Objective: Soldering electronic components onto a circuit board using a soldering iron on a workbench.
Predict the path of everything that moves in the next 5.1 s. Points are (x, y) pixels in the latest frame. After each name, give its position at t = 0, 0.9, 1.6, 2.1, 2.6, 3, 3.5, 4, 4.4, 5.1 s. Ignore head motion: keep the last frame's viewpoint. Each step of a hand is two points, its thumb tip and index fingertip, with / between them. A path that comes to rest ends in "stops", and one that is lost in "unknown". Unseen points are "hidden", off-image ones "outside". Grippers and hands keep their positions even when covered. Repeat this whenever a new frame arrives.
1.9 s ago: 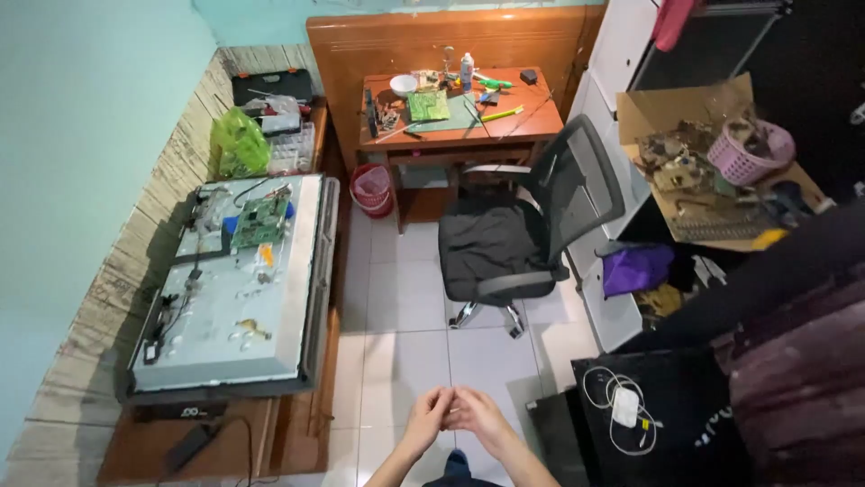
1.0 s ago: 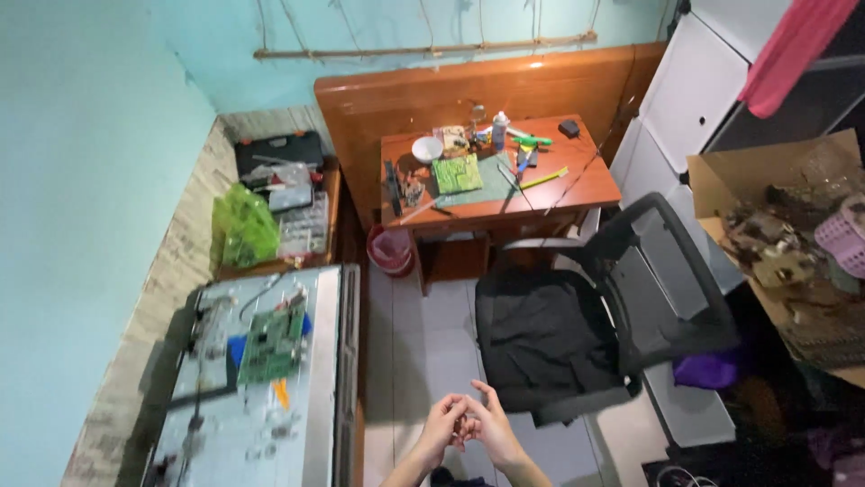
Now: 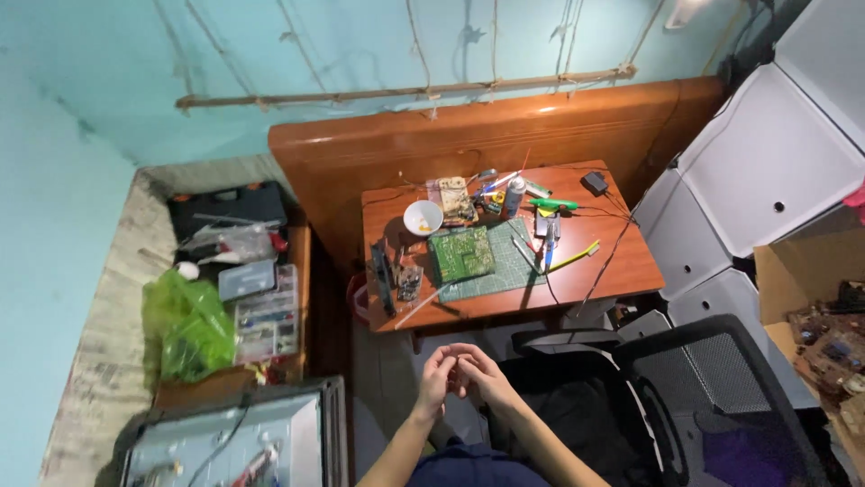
left hand: (454, 355)/(464, 352) (416, 271)/(418, 265) (419, 237)/(419, 237) (452, 287)/(455, 283) (470, 325)/(472, 320) (455, 303)/(458, 300) (484, 303)/(486, 301) (470, 291)/(465, 281) (452, 254)/(449, 248) (430, 249)/(431, 246)
right hand: (460, 359)/(447, 350) (409, 256)/(396, 254) (431, 231)/(423, 219) (465, 292)/(456, 274) (479, 324)/(467, 306) (452, 305)/(445, 296) (477, 303)/(470, 293) (474, 282)/(467, 279) (457, 251)/(449, 251) (450, 255)/(443, 251)

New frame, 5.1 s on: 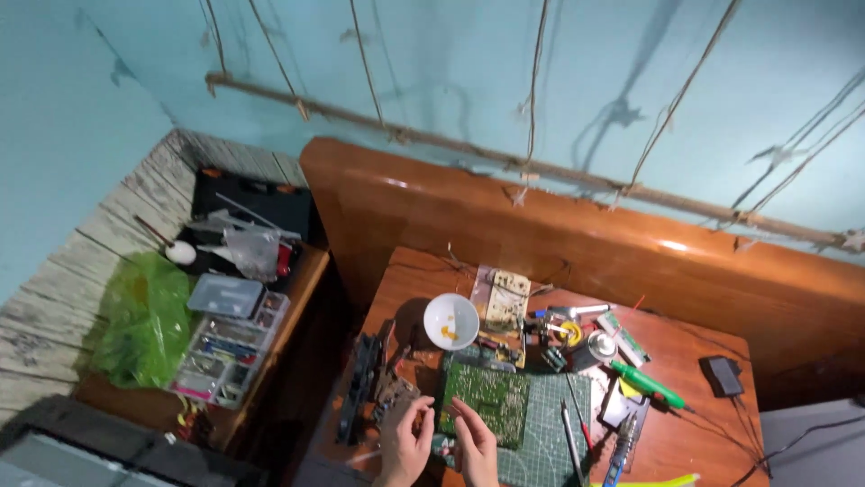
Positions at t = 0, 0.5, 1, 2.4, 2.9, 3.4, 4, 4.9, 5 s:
left hand: (428, 409)/(433, 402) outside outside (482, 387)/(490, 380) (476, 365)/(483, 360) (463, 439)/(467, 422) (444, 478)/(454, 458) (468, 415)/(464, 400) (468, 421)/(465, 405)
right hand: (458, 417)/(453, 399) outside/(468, 471) (468, 480)/(454, 462) (506, 395)/(470, 391) (504, 371)/(469, 361) (488, 442)/(461, 425) outside/(456, 471) (477, 430)/(474, 430) (475, 433)/(471, 433)

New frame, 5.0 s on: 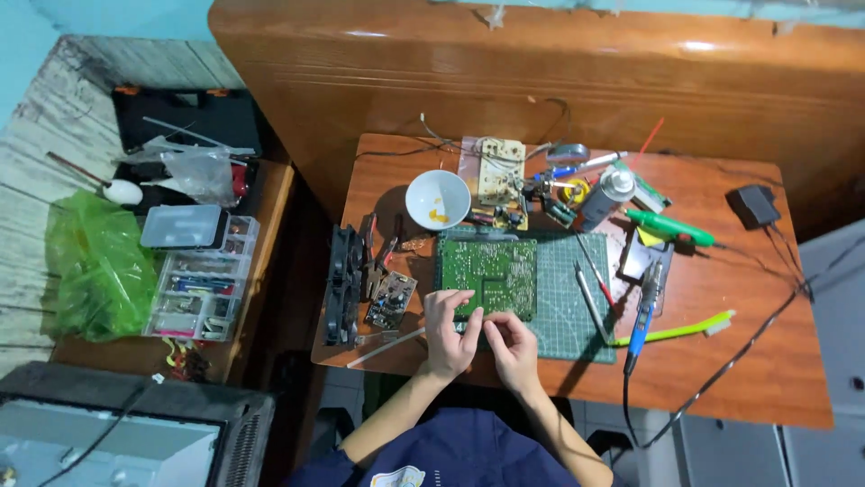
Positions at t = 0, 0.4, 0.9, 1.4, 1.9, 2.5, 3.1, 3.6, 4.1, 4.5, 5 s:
left hand: (477, 309)/(471, 293) (486, 308)/(480, 290) (435, 313)/(440, 294) (443, 365)/(462, 328) (443, 343)/(452, 308) (464, 329)/(459, 295) (452, 318)/(455, 290) (463, 322)/(453, 296) (465, 323)/(459, 304) (475, 327)/(465, 308) (475, 326)/(463, 308)
right hand: (487, 324)/(483, 325) (481, 326)/(480, 323) (475, 324)/(478, 327) (479, 328)/(475, 326) (477, 332)/(476, 334) (484, 334)/(479, 335) (513, 327)/(532, 308) (513, 327)/(534, 308) (514, 329)/(534, 310) stops

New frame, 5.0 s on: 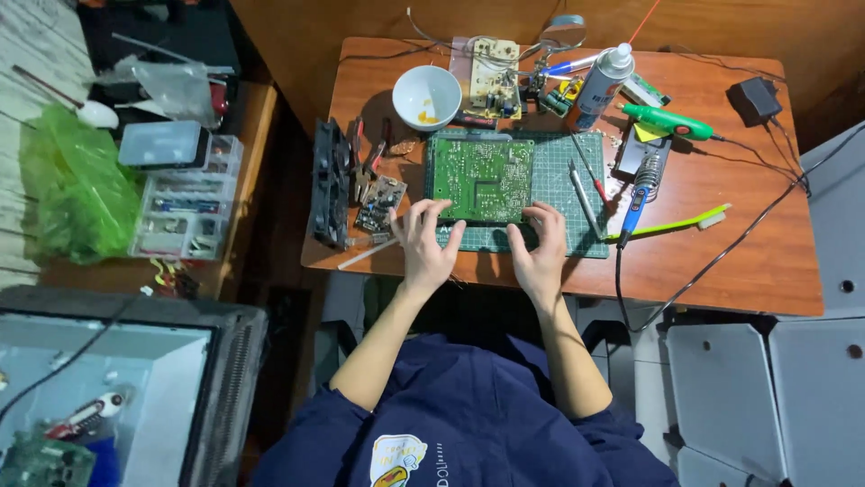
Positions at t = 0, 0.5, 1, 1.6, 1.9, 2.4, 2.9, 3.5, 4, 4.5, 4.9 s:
blue soldering iron: (635, 208) (635, 208) (635, 208) (635, 208) (635, 208) (635, 208) (635, 208) (627, 218) (654, 249) (643, 249) (526, 209)
black tweezers: (456, 281) (456, 281) (456, 281) (456, 281) (460, 267) (459, 250) (443, 236) (452, 216) (458, 220) (447, 228) (455, 212)
left hand: (464, 224)/(450, 206) (436, 221)/(441, 206) (412, 232)/(427, 213) (448, 251)/(440, 243) (459, 269)/(453, 264) (466, 251)/(463, 244) (449, 238)/(445, 233) (449, 231)/(455, 214) (456, 230)/(459, 222) (458, 227)/(462, 225) (475, 212)/(481, 198)
right hand: (510, 225)/(527, 210) (508, 225)/(524, 211) (520, 230)/(520, 244) (512, 232)/(512, 248) (510, 239)/(509, 253) (496, 247)/(494, 250) (555, 231)/(572, 219) (616, 203)/(642, 187) (651, 238)/(663, 228) (665, 258)/(661, 246) (541, 211)/(535, 200)

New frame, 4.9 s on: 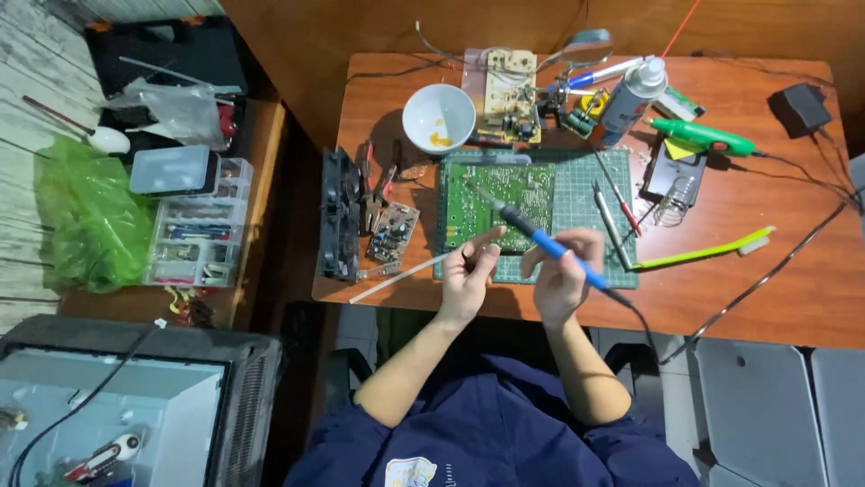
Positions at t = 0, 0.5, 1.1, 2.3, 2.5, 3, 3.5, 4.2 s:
blue soldering iron: (551, 246) (537, 270) (569, 236) (591, 248) (586, 248) (584, 250) (574, 249) (573, 248)
black tweezers: (474, 253) (474, 261) (447, 232) (465, 239) stops
left hand: (495, 247)/(502, 231) (513, 253)/(509, 275) (466, 218)/(462, 217) (484, 228)/(473, 216) (488, 223)/(464, 195) stops
right hand: (569, 252)/(561, 236) (522, 251)/(521, 234) (537, 220)/(543, 201) (566, 216)/(563, 227) (562, 216)/(561, 230) (556, 219)/(556, 232) (550, 219)/(552, 231) (550, 218)/(548, 223)

